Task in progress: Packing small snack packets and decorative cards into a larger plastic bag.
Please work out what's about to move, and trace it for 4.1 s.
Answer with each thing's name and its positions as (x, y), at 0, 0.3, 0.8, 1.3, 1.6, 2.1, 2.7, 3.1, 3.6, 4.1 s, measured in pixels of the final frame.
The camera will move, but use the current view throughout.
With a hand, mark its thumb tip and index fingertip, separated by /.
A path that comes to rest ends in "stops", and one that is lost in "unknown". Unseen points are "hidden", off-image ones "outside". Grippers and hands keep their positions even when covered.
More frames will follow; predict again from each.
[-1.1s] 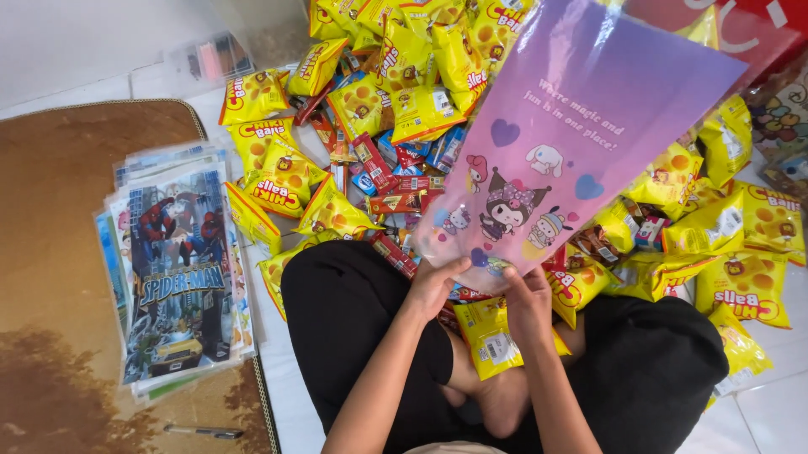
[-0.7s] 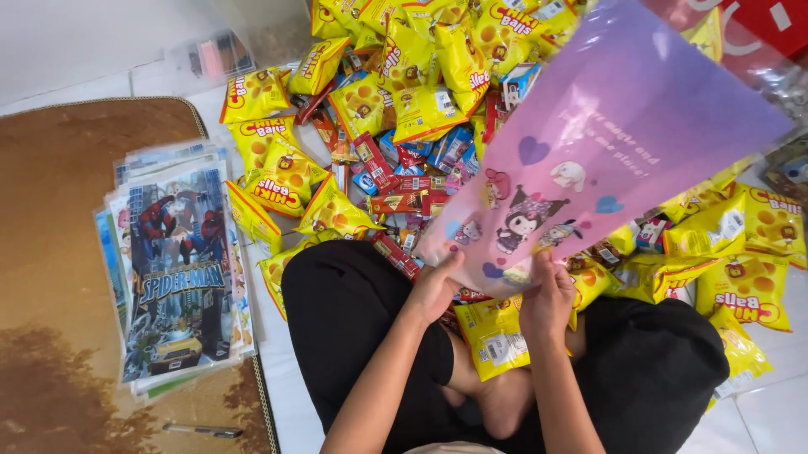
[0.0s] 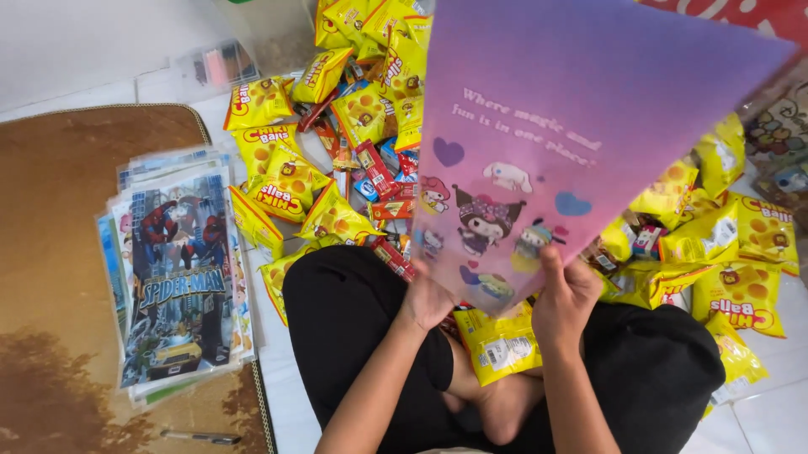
pink and purple cartoon plastic bag: (543, 141) (571, 142) (573, 122) (548, 118) (536, 151) (507, 168) (569, 210) (566, 232) (563, 254) (599, 285)
left hand: (416, 250)/(464, 231) (468, 271)/(468, 243) (434, 254)/(443, 251) (474, 273)/(468, 244) (465, 284)/(474, 246) (480, 273)/(485, 255) (463, 252)/(459, 242) (479, 240)/(481, 232) (527, 258)/(536, 210) (602, 270)/(604, 257)
right hand: (554, 253)/(542, 266) (501, 261)/(513, 253) (507, 284)/(532, 262) (541, 273)/(563, 251) (541, 288)/(559, 264) (529, 269)/(548, 247) (567, 254)/(570, 257) (600, 250)/(613, 260) (590, 264)/(615, 270) (602, 275)/(624, 272)

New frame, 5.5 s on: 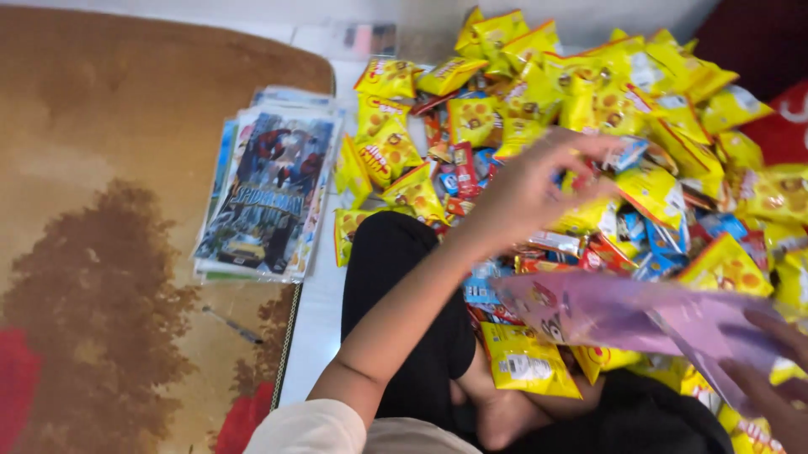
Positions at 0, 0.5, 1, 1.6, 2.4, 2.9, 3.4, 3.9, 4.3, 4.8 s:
pink and purple cartoon plastic bag: (644, 318) (644, 321) (644, 324) (616, 314) (713, 334) (621, 276) (608, 255) (597, 260) (621, 265) (609, 264)
yellow Chiki Balls snack packet: (415, 193) (428, 201) (431, 176) outside hidden hidden hidden hidden hidden hidden
left hand: (610, 191)/(622, 149) (430, 220)/(418, 174) (434, 180)/(420, 154) outside (701, 364)/(657, 289) (617, 264)/(626, 165) (566, 284)/(558, 258) (525, 267)/(522, 265) (549, 262)/(540, 259) (563, 287)/(551, 272)

